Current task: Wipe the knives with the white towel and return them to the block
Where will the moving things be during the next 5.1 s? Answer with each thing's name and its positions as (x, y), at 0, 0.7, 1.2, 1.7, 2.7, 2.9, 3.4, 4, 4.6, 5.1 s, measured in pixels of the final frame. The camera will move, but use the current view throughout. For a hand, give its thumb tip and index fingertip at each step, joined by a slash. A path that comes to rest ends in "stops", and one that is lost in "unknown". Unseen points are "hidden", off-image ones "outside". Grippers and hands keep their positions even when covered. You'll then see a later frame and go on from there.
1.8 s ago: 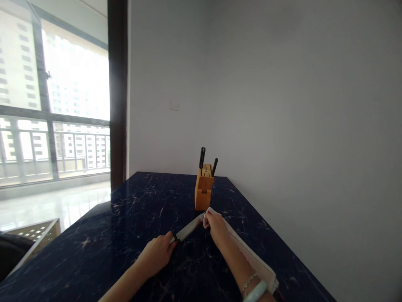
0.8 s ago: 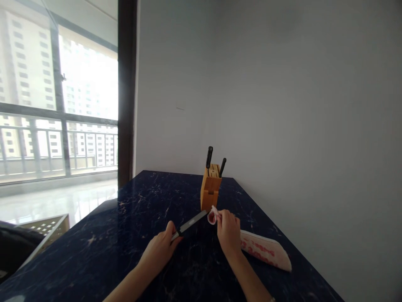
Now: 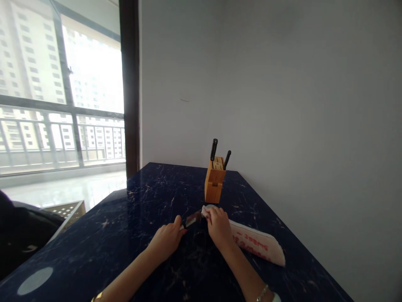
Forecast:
large knife with steel handle: (190, 221) (194, 221) (193, 221) (193, 222) (196, 222) (194, 223) (194, 222) (197, 222) (198, 222) (200, 221)
white towel with red lettering: (250, 241) (245, 251) (243, 251) (245, 252) (252, 259) (249, 257) (245, 255) (258, 256) (266, 264) (270, 266)
right hand: (210, 217)/(205, 215) (202, 221)/(195, 221) (202, 225)/(195, 224) (204, 220)/(198, 221) (208, 216)/(204, 217) (205, 222)/(200, 222) (203, 223)/(198, 224) (216, 214)/(211, 214) (226, 213)/(225, 213) (229, 213)/(228, 214)

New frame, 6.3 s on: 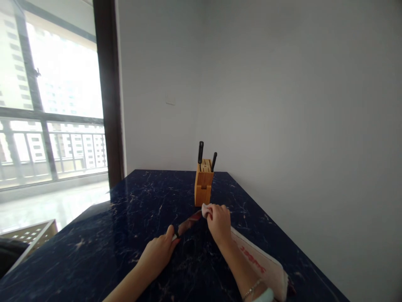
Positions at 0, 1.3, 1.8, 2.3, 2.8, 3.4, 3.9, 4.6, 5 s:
large knife with steel handle: (186, 225) (184, 228) (185, 227) (185, 227) (186, 227) (186, 227) (181, 214) (163, 210) (154, 217)
white towel with red lettering: (252, 257) (233, 254) (235, 254) (235, 256) (236, 257) (248, 257) (258, 259) (250, 257) (251, 257)
left hand: (177, 238)/(175, 233) (175, 240)/(177, 232) (176, 241)/(177, 233) (176, 241)/(178, 233) (176, 241)/(177, 233) (176, 241)/(176, 233) (171, 222)/(175, 235) (169, 219)/(173, 219) (170, 220)/(173, 217)
right hand: (211, 214)/(208, 212) (186, 235)/(183, 236) (186, 236)/(184, 238) (187, 233)/(184, 235) (187, 234)/(183, 235) (208, 216)/(205, 217) (220, 212)/(216, 212) (204, 221)/(202, 216) (209, 218)/(205, 219)

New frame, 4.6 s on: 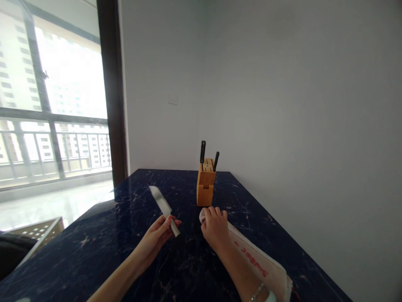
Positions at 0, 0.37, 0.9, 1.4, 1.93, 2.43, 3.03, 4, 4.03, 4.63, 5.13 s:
large knife with steel handle: (165, 209) (156, 216) (164, 221) (159, 224) (160, 226) (161, 227) (161, 227) (158, 224) stops
white towel with red lettering: (252, 258) (253, 258) (233, 252) (229, 251) (242, 256) (240, 254) (236, 253) (239, 256) (241, 256) (239, 257) (248, 255)
left hand: (171, 218)/(175, 218) (172, 219)/(175, 216) (181, 226)/(183, 232) (179, 225)/(183, 220) (179, 224)/(183, 220) (180, 226)/(185, 221) (180, 228)/(185, 224) (176, 224)/(184, 222) (175, 224)/(184, 222) (176, 222)/(183, 221) (174, 218)/(180, 222)
right hand: (206, 221)/(204, 216) (211, 218)/(207, 219) (191, 225)/(186, 228) (183, 234)/(181, 232) (199, 226)/(193, 225) (194, 223)/(190, 226) (187, 226)/(183, 227) (190, 223)/(187, 226) (191, 222)/(189, 226) (188, 224)/(187, 226) (197, 222)/(192, 208)

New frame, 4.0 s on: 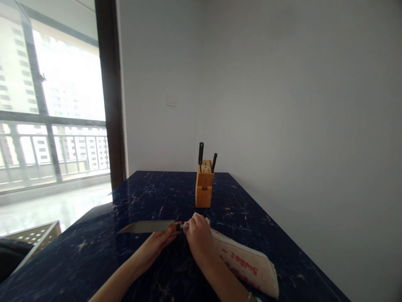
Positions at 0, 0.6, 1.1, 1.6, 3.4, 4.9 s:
large knife with steel handle: (156, 226) (157, 225) (156, 224) (164, 214) (164, 217) (211, 158)
white towel with red lettering: (238, 257) (237, 257) (245, 255) (210, 244) stops
left hand: (174, 226)/(182, 224) (175, 224)/(182, 223) (172, 220)/(179, 224) (167, 218)/(172, 212) (161, 219)/(161, 218) (168, 218)/(176, 239)
right hand: (190, 224)/(188, 228) (187, 226)/(186, 228) (196, 224)/(191, 210) (189, 225)/(186, 226) (182, 236)/(183, 216) (198, 151)/(207, 154)

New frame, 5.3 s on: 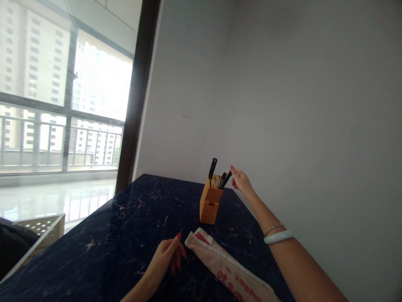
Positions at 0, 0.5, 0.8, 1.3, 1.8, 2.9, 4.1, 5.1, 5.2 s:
small black-handled knife: (225, 181) (251, 158) (202, 202) (166, 218) (180, 243) (183, 253) stops
white towel with red lettering: (227, 268) (227, 268) (227, 268) (235, 269) (245, 275) (235, 276) (238, 280) (242, 284) (239, 283)
left hand: (182, 233)/(186, 257) (178, 228)/(182, 249) (189, 240)/(198, 249) (175, 228)/(177, 231) (177, 244)/(175, 254) (184, 255)/(177, 262) stops
right hand: (232, 167)/(230, 174) (274, 148)/(266, 146) (222, 208)/(221, 210) (197, 249)/(196, 234) (216, 234)/(212, 225) (195, 248)/(191, 248) (194, 249)/(190, 249) stops

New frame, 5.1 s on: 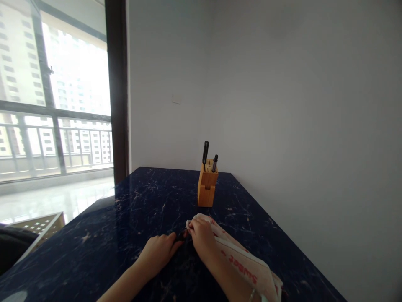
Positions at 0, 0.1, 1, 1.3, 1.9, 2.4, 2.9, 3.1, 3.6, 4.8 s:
white towel with red lettering: (237, 258) (235, 258) (247, 253) (244, 255) (235, 259) (236, 260) (238, 260) (237, 260) (238, 261) (249, 257)
right hand: (193, 230)/(187, 233) (190, 231)/(185, 234) (211, 217)/(208, 220) (202, 223)/(198, 226) (193, 230)/(187, 232) (190, 232)/(184, 234) (192, 233)/(185, 234) (191, 235)/(185, 235) (192, 233)/(187, 235) (208, 218)/(207, 220)

